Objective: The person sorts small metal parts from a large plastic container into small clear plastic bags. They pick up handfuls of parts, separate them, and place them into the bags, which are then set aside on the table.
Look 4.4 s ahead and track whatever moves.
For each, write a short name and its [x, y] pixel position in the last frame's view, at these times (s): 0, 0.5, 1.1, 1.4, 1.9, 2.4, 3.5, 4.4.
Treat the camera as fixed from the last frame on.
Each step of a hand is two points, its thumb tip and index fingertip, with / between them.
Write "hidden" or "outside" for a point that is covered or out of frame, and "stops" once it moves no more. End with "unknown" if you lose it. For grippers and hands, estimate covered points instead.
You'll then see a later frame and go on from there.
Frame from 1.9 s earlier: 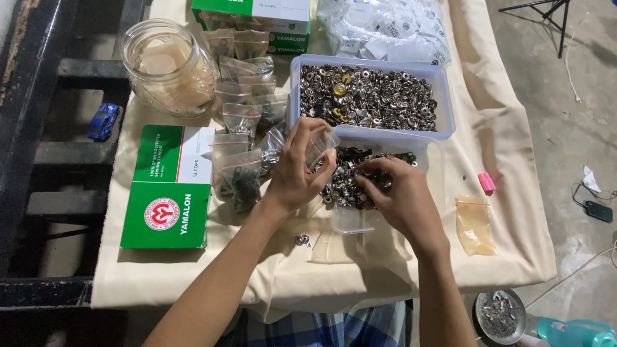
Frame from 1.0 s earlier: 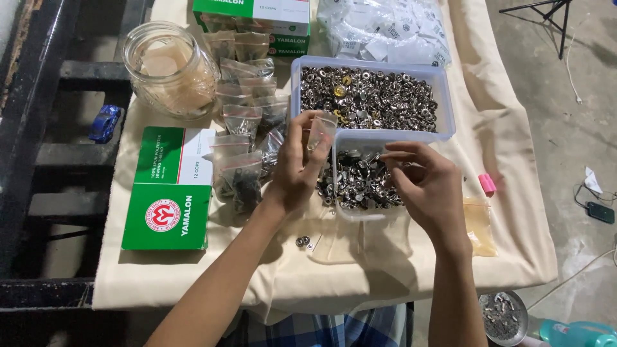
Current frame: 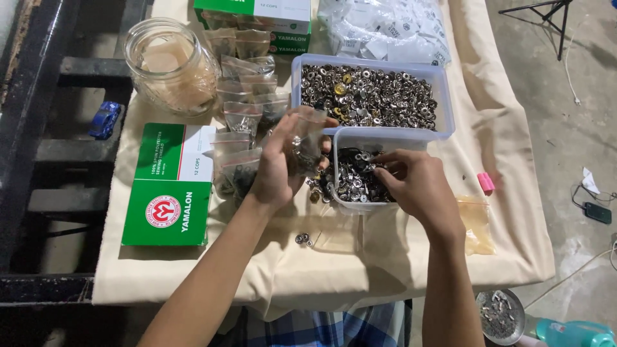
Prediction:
clear zip bag of dark metal parts: [306, 142] [308, 142] [309, 139] [309, 137] [305, 134] [331, 148] [314, 130] [313, 136]
left hand: [293, 116]/[316, 114] [299, 116]/[327, 115] [306, 119]/[326, 108] [319, 125]/[327, 108] [298, 121]/[321, 112] [350, 158]/[349, 127] [319, 135]/[321, 106] [321, 127]/[325, 113]
right hand: [374, 171]/[374, 158] [389, 168]/[387, 149] [384, 175]/[380, 153] [391, 166]/[389, 155] [376, 173]/[381, 155] [412, 143]/[424, 135] [360, 164]/[362, 151] [359, 175]/[348, 159]

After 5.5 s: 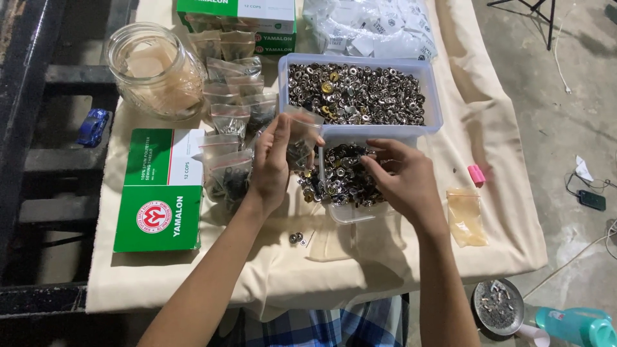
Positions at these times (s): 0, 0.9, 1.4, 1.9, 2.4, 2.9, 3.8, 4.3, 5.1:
clear zip bag of dark metal parts: [301, 140] [292, 133] [298, 134] [311, 152] stops
left hand: [282, 115]/[314, 120] [277, 116]/[293, 110] [296, 128]/[310, 107] [320, 166]/[334, 122] [320, 168]/[334, 130] [322, 165]/[335, 132] [322, 164]/[335, 134] [324, 164]/[335, 136] [330, 146]/[334, 135]
right hand: [360, 160]/[365, 140] [381, 163]/[368, 148] [371, 191]/[368, 178] [364, 215]/[364, 204] [358, 211]/[373, 204] [359, 176]/[384, 164] [374, 165]/[372, 144] [381, 162]/[373, 147] [382, 154]/[379, 146]

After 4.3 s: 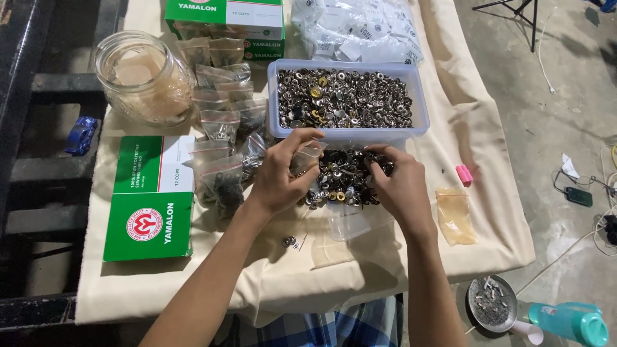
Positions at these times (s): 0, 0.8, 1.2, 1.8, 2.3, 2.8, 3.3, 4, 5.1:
clear zip bag of dark metal parts: [306, 157] [305, 155] [305, 155] [292, 143] [295, 130] [294, 136] [292, 143] [303, 147] [297, 148]
left hand: [315, 167]/[325, 140] [320, 150]/[324, 139] [319, 151]/[326, 138] [304, 142]/[310, 130] [305, 134]/[307, 123] [301, 137]/[301, 123] [294, 140]/[304, 131] [321, 154]/[306, 129] [315, 153]/[308, 145]
right hand: [371, 164]/[363, 150] [372, 156]/[369, 149] [372, 158]/[370, 148] [368, 166]/[361, 142] [335, 179]/[333, 171] [340, 169]/[335, 165] [340, 168]/[331, 160] [340, 174]/[331, 166] [347, 175]/[341, 161]

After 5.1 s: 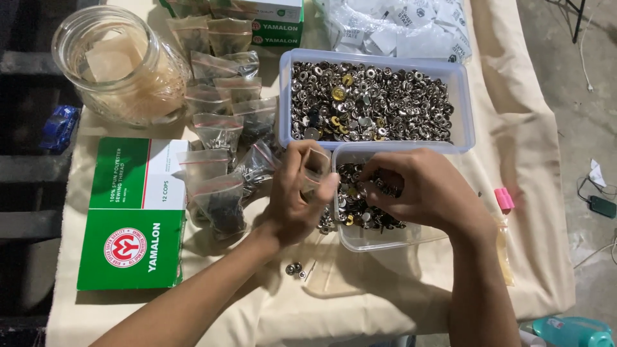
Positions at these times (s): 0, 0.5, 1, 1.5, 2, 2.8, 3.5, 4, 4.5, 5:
clear zip bag of dark metal parts: [312, 174] [310, 169] [322, 189] [263, 155] [248, 176] [259, 189] stops
yellowish empty zip bag: hidden hidden hidden hidden hidden hidden [59, 8] [353, 130] [355, 136] [348, 198]
small clear tub of metal parts: [390, 197] [390, 197] [390, 197] [390, 197] [390, 197] [390, 197] [388, 202] [404, 190] [427, 200] [427, 200]
left hand: [334, 178]/[325, 166] [318, 178]/[315, 155] [353, 195]/[317, 164] [382, 304]/[357, 286] [381, 323]/[353, 305] [351, 210]/[345, 181] [355, 190]/[346, 164] [362, 199]/[345, 170] [336, 165]/[330, 134] [351, 179]/[344, 168]
right hand: [369, 199]/[362, 181] [362, 181]/[376, 182] [347, 191]/[354, 183] [279, 152]/[281, 148] [261, 174]/[260, 167] [237, 130]/[229, 118] [94, 54]/[65, 11] [388, 126]/[403, 98] [387, 142]/[402, 113] [352, 162]/[341, 153]

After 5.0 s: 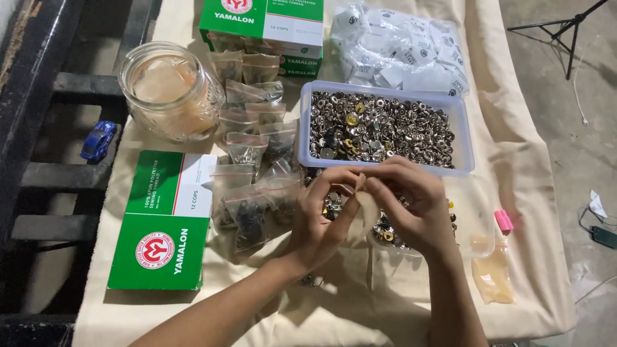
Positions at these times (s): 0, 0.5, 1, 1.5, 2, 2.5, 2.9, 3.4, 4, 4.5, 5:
yellowish empty zip bag: [362, 210] [363, 217] [354, 226] [361, 207] [356, 202] [356, 196] [357, 198] [357, 197] [356, 195] [345, 193] [345, 191]
left hand: [366, 193]/[359, 184] [354, 187]/[359, 180] [359, 206]/[367, 194] [369, 207]/[372, 169] [371, 203]/[371, 169] [362, 197]/[368, 173] [371, 204]/[369, 173] [379, 207]/[363, 163] [380, 205]/[361, 164] [358, 192]/[353, 162] [360, 193]/[353, 163]
right hand: [366, 178]/[357, 170] [366, 186]/[362, 183] [378, 206]/[376, 204] [368, 201]/[368, 189] [372, 191]/[368, 196] [409, 142]/[404, 135] [380, 130]/[378, 113] [385, 136]/[389, 130] [375, 143]/[373, 134] [353, 144]/[341, 135] [365, 131]/[364, 111]

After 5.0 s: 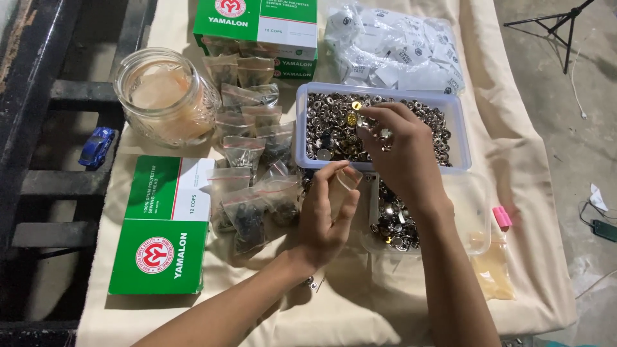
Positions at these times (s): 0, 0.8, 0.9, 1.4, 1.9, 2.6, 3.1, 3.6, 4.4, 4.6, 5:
yellowish empty zip bag: [341, 192] [340, 190] [339, 191] [339, 188] [343, 187] [355, 196] [352, 193] [352, 193] [352, 191] [353, 191] [358, 194]
left hand: [356, 193]/[348, 163] [347, 193]/[347, 163] [347, 193]/[346, 163] [344, 191]/[345, 164] [354, 190]/[354, 161] [382, 208]/[353, 160] [377, 203]/[353, 162] [378, 201]/[356, 162] [376, 201]/[352, 164] [377, 201]/[351, 162] [381, 206]/[355, 166]
right hand: [361, 132]/[359, 112] [359, 138]/[352, 124] [357, 137]/[351, 126] [377, 129]/[371, 116] [374, 128]/[367, 120] [386, 136]/[383, 121] [381, 169]/[374, 165] [377, 175]/[369, 173] [377, 178]/[371, 167] [377, 181]/[374, 168] [379, 177]/[383, 171]

